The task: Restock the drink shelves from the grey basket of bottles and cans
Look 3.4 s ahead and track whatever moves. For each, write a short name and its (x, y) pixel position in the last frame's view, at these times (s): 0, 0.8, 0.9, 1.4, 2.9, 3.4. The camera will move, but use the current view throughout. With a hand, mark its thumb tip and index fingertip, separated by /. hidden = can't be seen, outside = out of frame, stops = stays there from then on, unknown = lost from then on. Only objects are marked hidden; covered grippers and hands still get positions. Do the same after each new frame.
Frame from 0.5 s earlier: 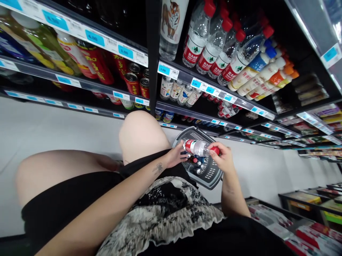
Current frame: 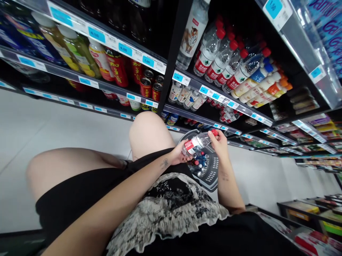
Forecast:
clear water bottle with red cap and red-white label: (199, 142) (204, 150) (204, 152) (200, 149) (200, 150) (199, 144)
left hand: (189, 139)/(196, 151) (196, 165)/(200, 156) (194, 165)/(200, 162) (194, 169)/(199, 163) (196, 168)/(200, 162) (198, 151)/(196, 146)
right hand: (209, 131)/(211, 133) (211, 137)/(214, 139) (210, 139)/(213, 141) (205, 132)/(205, 135) (205, 132)/(205, 136) (208, 130)/(209, 134)

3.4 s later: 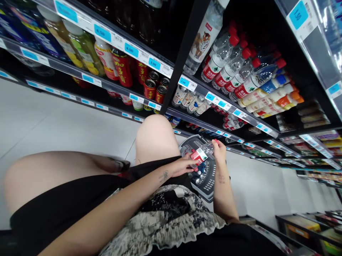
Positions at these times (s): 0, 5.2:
left hand: (200, 163)/(199, 156) (200, 155)/(199, 158)

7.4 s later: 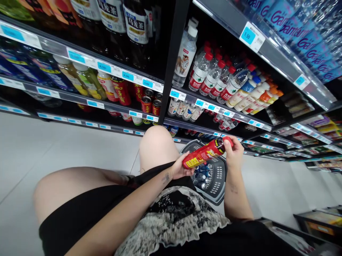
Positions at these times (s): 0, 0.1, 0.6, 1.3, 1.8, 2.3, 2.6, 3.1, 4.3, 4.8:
red herbal tea bottle with yellow lettering: (206, 153) (207, 153) (209, 153) (210, 154) (208, 155) (206, 153) (198, 135) (139, 104) (133, 98) (133, 98)
left hand: (189, 151)/(198, 164) (190, 152)/(198, 166) (196, 162)/(196, 153) (192, 154)/(198, 162) (188, 152)/(197, 169) (188, 151)/(199, 166) (156, 154)/(160, 154) (57, 173)/(63, 171) (33, 180)/(44, 175) (29, 181)/(41, 177)
right hand: (225, 141)/(224, 140) (225, 138)/(226, 139) (221, 139)/(224, 142) (221, 143)/(223, 141) (221, 139)/(224, 141) (213, 138)/(217, 140) (206, 128)/(210, 129) (132, 95)/(144, 95) (125, 80)/(133, 82) (122, 82)/(132, 80)

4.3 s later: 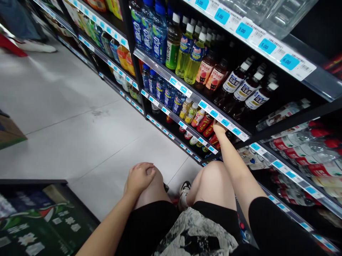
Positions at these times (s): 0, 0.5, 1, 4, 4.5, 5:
right hand: (216, 119)/(218, 120) (214, 119)/(219, 118) (217, 177)/(223, 166) unknown

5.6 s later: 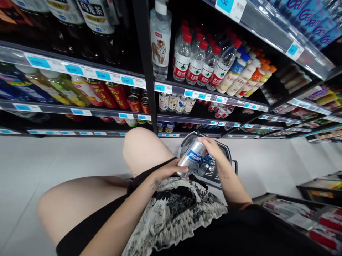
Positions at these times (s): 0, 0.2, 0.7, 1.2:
silver can with blue band: (192, 157) (189, 155) stops
left hand: (187, 169)/(191, 166) (189, 166)/(189, 167) (180, 162)/(188, 169) (183, 166)/(189, 170)
right hand: (199, 138)/(200, 145) (196, 134)/(196, 145) (194, 131)/(188, 139) unknown

